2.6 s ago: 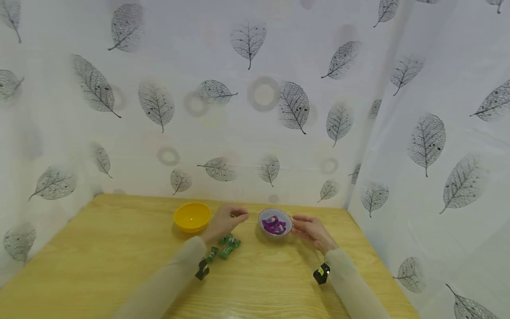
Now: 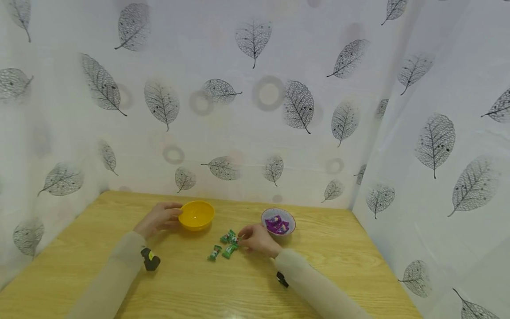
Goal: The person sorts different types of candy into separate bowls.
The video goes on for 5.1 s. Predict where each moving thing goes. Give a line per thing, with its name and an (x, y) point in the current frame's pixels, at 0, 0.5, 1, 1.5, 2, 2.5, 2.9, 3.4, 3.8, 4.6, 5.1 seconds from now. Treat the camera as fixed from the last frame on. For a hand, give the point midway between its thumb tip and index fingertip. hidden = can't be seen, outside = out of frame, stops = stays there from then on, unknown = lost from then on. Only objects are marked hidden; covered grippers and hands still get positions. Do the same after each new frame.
green wrapped candy: (236, 241) (235, 241) (233, 244) (235, 244) (236, 242) (233, 234) (228, 229) (218, 219) (211, 215) (196, 218) (195, 219)
right hand: (238, 242) (236, 244) (236, 245) (238, 246) (238, 245) (235, 237) (228, 231) (220, 222) (211, 218) (203, 218) (211, 218)

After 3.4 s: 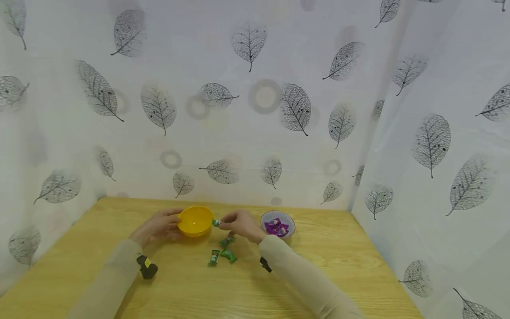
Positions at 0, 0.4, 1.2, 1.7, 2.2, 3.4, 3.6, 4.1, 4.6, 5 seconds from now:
green wrapped candy: (217, 222) (209, 219) (194, 222) stops
right hand: (218, 226) (210, 222) (201, 222) (210, 222) (218, 229) (228, 238) stops

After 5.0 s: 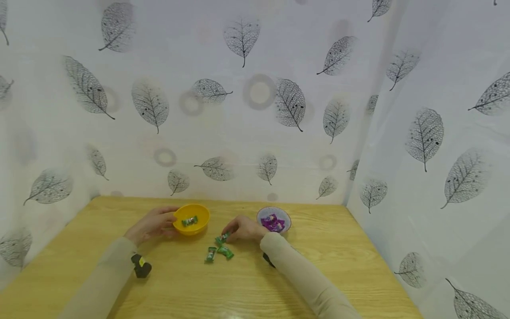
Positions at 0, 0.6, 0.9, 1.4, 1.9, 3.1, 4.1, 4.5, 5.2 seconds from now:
green wrapped candy: (222, 239) (216, 231) (213, 230) (205, 222) (200, 219) (193, 224) stops
right hand: (223, 239) (216, 233) (214, 232) (206, 223) (201, 220) (203, 222) (212, 227) (218, 233) (224, 248)

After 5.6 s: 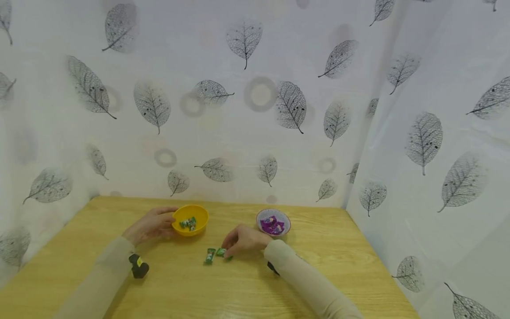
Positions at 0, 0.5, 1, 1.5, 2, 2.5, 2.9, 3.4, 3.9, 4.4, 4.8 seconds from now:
green wrapped candy: (223, 253) (223, 254) (225, 255) (223, 253) (220, 248) (214, 240) (209, 233) (202, 223) (198, 218) (191, 224) (191, 224)
right hand: (223, 253) (225, 255) (226, 254) (226, 252) (223, 248) (217, 240) (211, 234) (204, 225) (201, 218) (204, 219) (207, 224)

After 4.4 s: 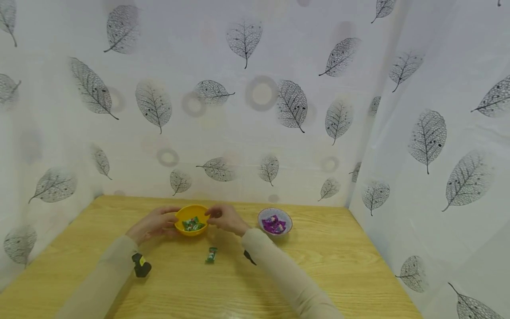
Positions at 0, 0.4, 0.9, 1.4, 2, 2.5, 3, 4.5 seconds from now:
green wrapped candy: (211, 255) (211, 255) (211, 255) (211, 255) (211, 256) (210, 257) (209, 254) (200, 218)
right hand: (205, 219) (208, 223) (210, 232) (210, 248) (209, 256) (209, 258) (209, 255) (201, 218)

